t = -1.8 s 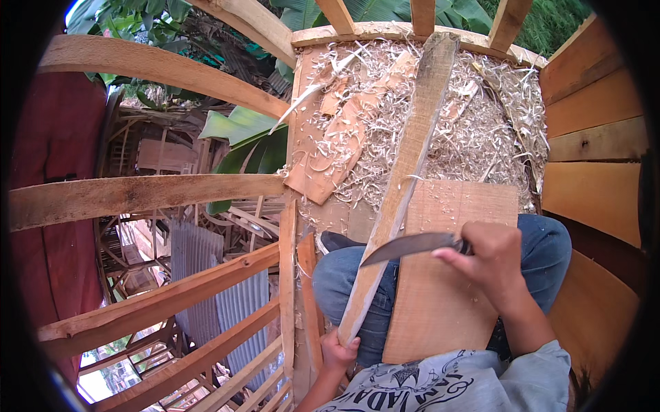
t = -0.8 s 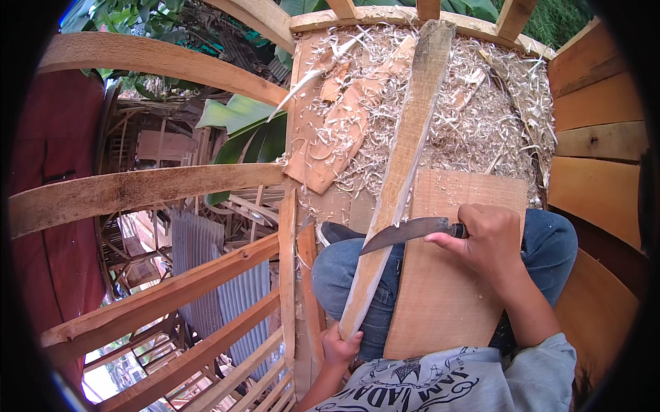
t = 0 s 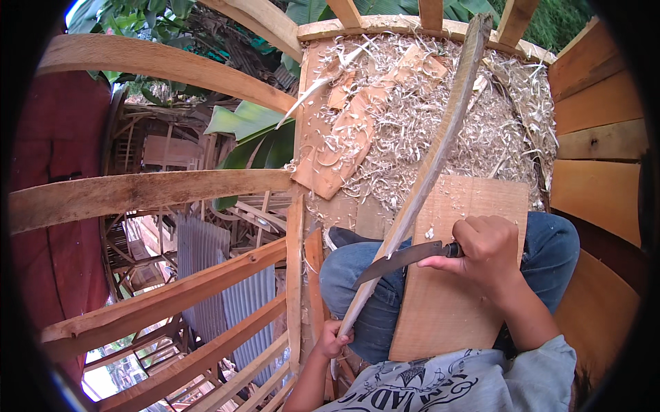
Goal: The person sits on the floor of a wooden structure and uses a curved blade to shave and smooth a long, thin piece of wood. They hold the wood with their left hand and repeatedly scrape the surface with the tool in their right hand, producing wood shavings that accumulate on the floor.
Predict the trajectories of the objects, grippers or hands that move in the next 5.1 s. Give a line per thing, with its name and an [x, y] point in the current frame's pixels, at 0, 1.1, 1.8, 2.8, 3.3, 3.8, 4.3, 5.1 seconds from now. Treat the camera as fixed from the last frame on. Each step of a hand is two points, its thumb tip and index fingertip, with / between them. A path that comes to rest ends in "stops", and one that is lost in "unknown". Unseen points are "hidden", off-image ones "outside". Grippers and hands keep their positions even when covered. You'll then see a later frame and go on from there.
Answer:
long thin wooden slat: [423, 185] [409, 182] [404, 182] [409, 177] [425, 174] [425, 174] [415, 180] [420, 189]
curved knife with dark handle: [415, 254] [429, 228] [430, 210] [436, 189] [479, 186] [504, 81] [430, 197] [446, 159]
left hand: [345, 337]/[345, 340] [362, 335]/[356, 331] [362, 334]/[357, 329] [368, 333]/[361, 328] [374, 331]/[361, 331] [379, 328]/[363, 329] [381, 327]/[363, 332] [385, 327]/[365, 330]
right hand: [422, 263]/[471, 250] [440, 240]/[482, 236] [438, 226]/[482, 224] [446, 201]/[488, 199] [480, 203]/[504, 209] [510, 105]/[527, 133] [439, 208]/[479, 204] [456, 168]/[493, 170]

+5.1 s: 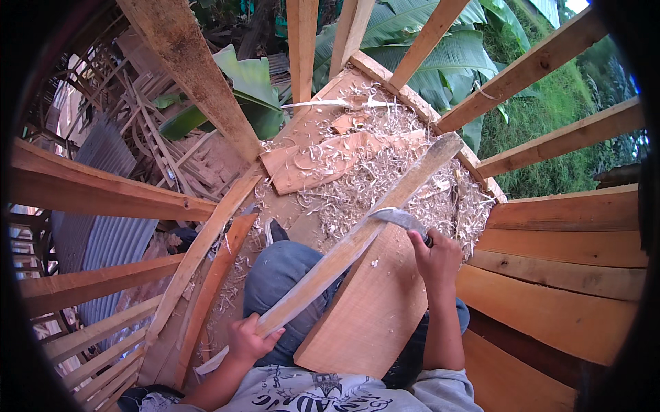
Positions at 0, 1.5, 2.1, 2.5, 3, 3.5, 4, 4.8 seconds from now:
long thin wooden slat: [367, 231] [361, 213] [335, 199] [334, 205] [335, 205] [337, 212] [349, 205] [343, 206]
curved knife with dark handle: [406, 220] [485, 195] [411, 204] [412, 212] [443, 198] [417, 209] [444, 204] [382, 237]
left hand: [285, 332]/[261, 329] [276, 325]/[256, 322] [267, 317]/[252, 311] [264, 315]/[252, 310] [264, 322]/[255, 310] [267, 328]/[258, 318] [270, 322]/[260, 314] [273, 322]/[258, 314]
right hand: [413, 230]/[433, 245] [484, 207]/[473, 231] [418, 217]/[420, 238] [418, 226]/[417, 244] [443, 216]/[432, 233] [423, 225]/[420, 233] [434, 223]/[426, 232] [385, 252]/[409, 257]

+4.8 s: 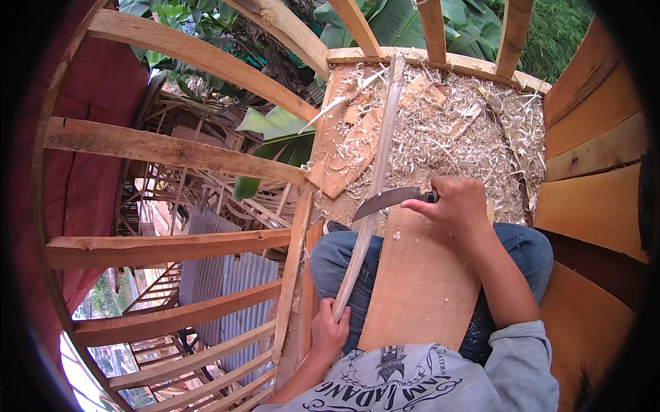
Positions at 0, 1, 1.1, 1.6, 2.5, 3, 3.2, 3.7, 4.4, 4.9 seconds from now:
long thin wooden slat: [377, 183] [388, 181] [389, 181] [391, 181] [393, 180] [391, 180] [385, 180] [370, 182] [379, 178] [383, 178]
curved knife with dark handle: [398, 196] [405, 195] [409, 188] [429, 142] [420, 156] [383, 231] [417, 138] [411, 155] [436, 123] [453, 113]
right hand: [404, 208]/[443, 203] [414, 209]/[453, 207] [416, 198]/[457, 198] [435, 155]/[472, 167] [421, 181]/[446, 188] [404, 223]/[428, 213] [429, 160]/[445, 181] [420, 179]/[438, 188] [442, 152]/[454, 171] [459, 140]/[464, 168]

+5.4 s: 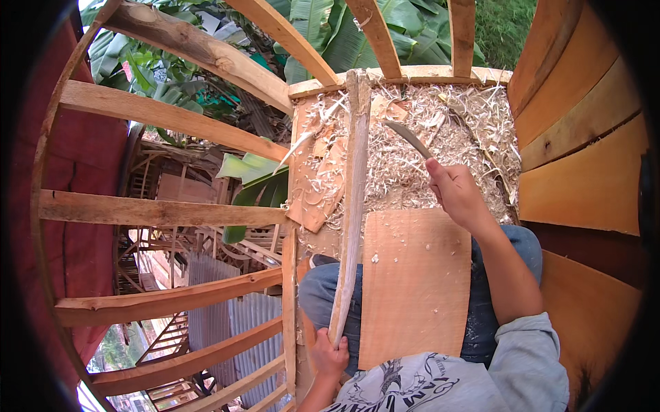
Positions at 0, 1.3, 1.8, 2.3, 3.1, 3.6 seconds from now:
curved knife with dark handle: [411, 139] [379, 183] [387, 172] [375, 196] [379, 187] [357, 231]
right hand: [422, 169]/[435, 198] [394, 202]/[427, 200] [395, 192]/[420, 199] [386, 215]/[416, 212] [390, 204]/[415, 211] [377, 241]/[407, 229]

